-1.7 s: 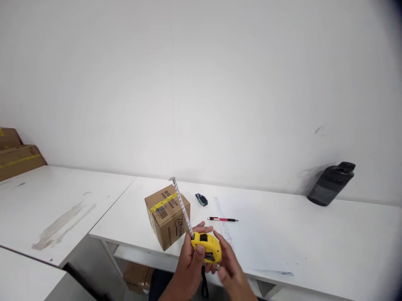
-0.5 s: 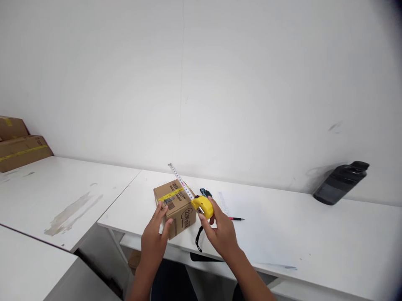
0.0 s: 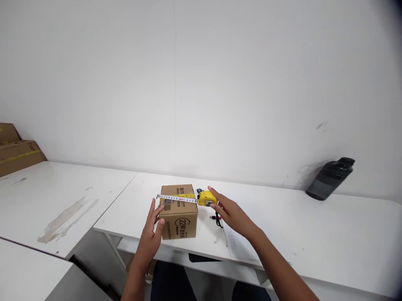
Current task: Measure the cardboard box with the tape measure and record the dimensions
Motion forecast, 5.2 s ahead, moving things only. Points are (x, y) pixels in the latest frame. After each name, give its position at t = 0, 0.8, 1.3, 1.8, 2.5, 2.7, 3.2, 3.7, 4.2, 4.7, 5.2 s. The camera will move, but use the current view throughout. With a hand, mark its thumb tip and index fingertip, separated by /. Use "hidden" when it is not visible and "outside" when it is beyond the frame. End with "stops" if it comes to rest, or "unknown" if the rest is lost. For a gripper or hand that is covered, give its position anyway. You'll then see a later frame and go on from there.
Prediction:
small cardboard box with yellow tape: (178, 211) (174, 207) stops
yellow tape measure: (207, 198) (215, 217) (188, 216) (195, 226) (215, 217) (209, 215) (213, 218) stops
red and black pen: (215, 217) (215, 217) (215, 217) (215, 217) (240, 209) (260, 201) (272, 232) (268, 231) (267, 233) (267, 235) (259, 235)
left hand: (162, 218)/(163, 205) (151, 222)/(149, 218) (165, 231)/(157, 222) (192, 252)/(176, 232) (217, 224)/(211, 223) (214, 221)/(208, 222) (217, 224)/(212, 223) stops
right hand: (214, 204)/(208, 188) (212, 220)/(221, 205) (186, 221)/(189, 204) (206, 230)/(205, 218) (235, 212)/(232, 212) (245, 210)/(239, 211) (239, 228)/(248, 243) (238, 230)/(249, 243) (239, 229)/(251, 241) (240, 230)/(253, 241) (245, 225)/(242, 223)

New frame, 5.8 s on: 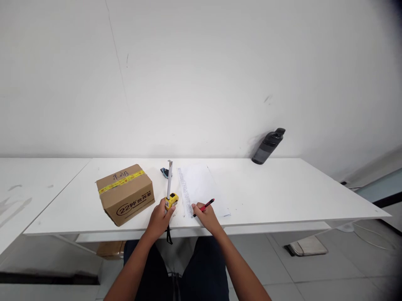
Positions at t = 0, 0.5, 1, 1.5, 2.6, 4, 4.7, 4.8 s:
yellow tape measure: (171, 201) (172, 202) (165, 205) (154, 219) (133, 207) (133, 208) (137, 203) (144, 198)
red and black pen: (204, 207) (206, 208) (194, 209) (183, 185) stops
left hand: (173, 206)/(170, 206) (172, 207)/(170, 205) (170, 211)/(166, 207) (149, 225)/(154, 224) (122, 177)/(125, 173) (126, 176)/(125, 174) (118, 172)/(121, 177) (117, 173)/(120, 180)
right hand: (192, 204)/(198, 215) (193, 205)/(198, 216) (196, 203)/(192, 199) (152, 217)/(157, 195) (128, 197)/(130, 201) (127, 211)/(133, 195) (130, 207)/(138, 191) (137, 202)/(150, 186)

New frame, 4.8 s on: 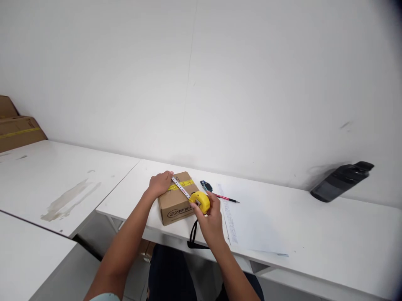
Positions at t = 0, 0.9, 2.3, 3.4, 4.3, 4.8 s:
small cardboard box with yellow tape: (177, 198) (183, 204) (182, 202) (165, 205) (195, 209) (193, 209)
yellow tape measure: (200, 201) (205, 189) (213, 191) (220, 197) (238, 190) (235, 201)
left hand: (173, 172)/(172, 179) (169, 187)/(167, 183) (174, 186)/(166, 180) (154, 194)/(151, 188) (181, 217)/(171, 191) (184, 200)/(176, 188)
right hand: (195, 204)/(205, 191) (206, 193)/(208, 179) (215, 196)/(217, 182) (222, 201)/(225, 193) (242, 196)/(242, 181) (238, 207)/(241, 191)

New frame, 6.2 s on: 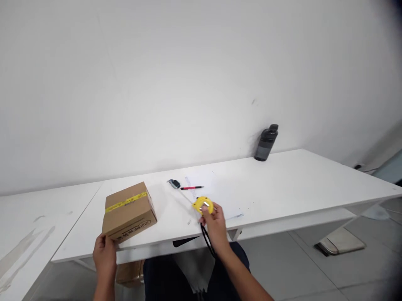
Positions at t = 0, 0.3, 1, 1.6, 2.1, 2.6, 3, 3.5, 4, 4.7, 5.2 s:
yellow tape measure: (203, 206) (181, 209) (175, 211) (174, 211) (175, 211) (175, 211) (177, 211) (177, 211) (177, 211) (176, 217) (169, 228)
red and black pen: (192, 188) (192, 188) (193, 186) (220, 213) (219, 212) (219, 211) (220, 211) (220, 210) (221, 211) (222, 214) (196, 203)
left hand: (111, 230)/(109, 228) (134, 240)/(123, 234) (181, 214)/(173, 201) (180, 213)/(166, 201) (182, 214)/(166, 200) (181, 214)/(167, 200) (182, 214)/(170, 201) (182, 214)/(170, 201) (182, 215)/(170, 202) (180, 224)/(172, 206) (170, 227)/(163, 213)
right hand: (204, 203)/(208, 202) (179, 210)/(183, 204) (202, 187)/(202, 185) (205, 210)/(204, 219) (204, 214)/(215, 221) (205, 214)/(216, 221) (206, 212)/(217, 220) (207, 211)/(218, 218) (207, 212)/(218, 219) (208, 207)/(212, 217) (198, 210)/(196, 199)

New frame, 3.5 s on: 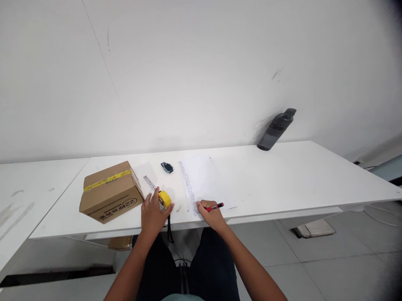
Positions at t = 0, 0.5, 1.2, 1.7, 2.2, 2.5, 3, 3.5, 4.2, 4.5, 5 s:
small cardboard box with yellow tape: (111, 192) (111, 192) (111, 192) (111, 192) (111, 192) (111, 192) (116, 199) (117, 198) (117, 198) (123, 191) (128, 196)
yellow tape measure: (165, 199) (165, 199) (163, 206) (152, 223) (140, 186) (130, 174) (129, 174) (136, 171) (136, 177) (126, 201) (137, 194)
red and black pen: (212, 207) (213, 208) (214, 209) (187, 194) stops
left hand: (170, 203)/(158, 188) (170, 203)/(159, 189) (167, 213)/(160, 195) (153, 220)/(145, 206) (119, 222)/(89, 211) (77, 203)/(63, 198) (85, 206)/(86, 195) (86, 206)/(88, 193) (85, 207)/(77, 196) (111, 204)/(104, 191) (105, 184)/(108, 180)
right hand: (197, 203)/(208, 211) (197, 203)/(208, 211) (199, 199)/(202, 208) (187, 201)/(186, 189) (138, 200)/(140, 188) (130, 174)/(130, 168) (129, 173)/(129, 163) (135, 171)/(134, 163) (131, 175)/(138, 174) (120, 203)/(130, 192) (132, 199)/(138, 182)

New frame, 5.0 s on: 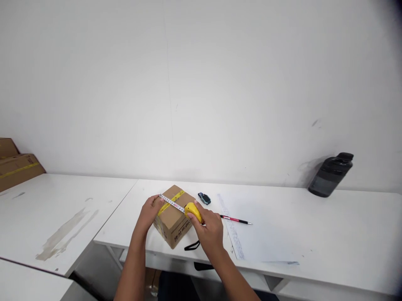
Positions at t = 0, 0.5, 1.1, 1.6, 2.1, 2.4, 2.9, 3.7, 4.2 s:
small cardboard box with yellow tape: (174, 216) (176, 217) (175, 217) (168, 222) (164, 229) (164, 230) (170, 231) stops
yellow tape measure: (193, 212) (195, 218) (192, 217) (215, 209) (199, 209) (194, 210) (198, 211) (199, 218) (200, 221)
left hand: (163, 199)/(162, 197) (163, 200)/(162, 197) (163, 201)/(163, 198) (149, 209)/(148, 203) (152, 219)/(150, 214) (140, 211)/(143, 205) (151, 217)/(149, 208) (152, 217)/(149, 210) (151, 219)/(150, 211)
right hand: (190, 215)/(193, 202) (193, 223)/(197, 203) (190, 221)/(194, 203) (210, 210)/(218, 198) (197, 215)/(199, 198) (192, 215)/(196, 198) (195, 217)/(200, 199) (195, 224)/(199, 207) (196, 227)/(200, 215)

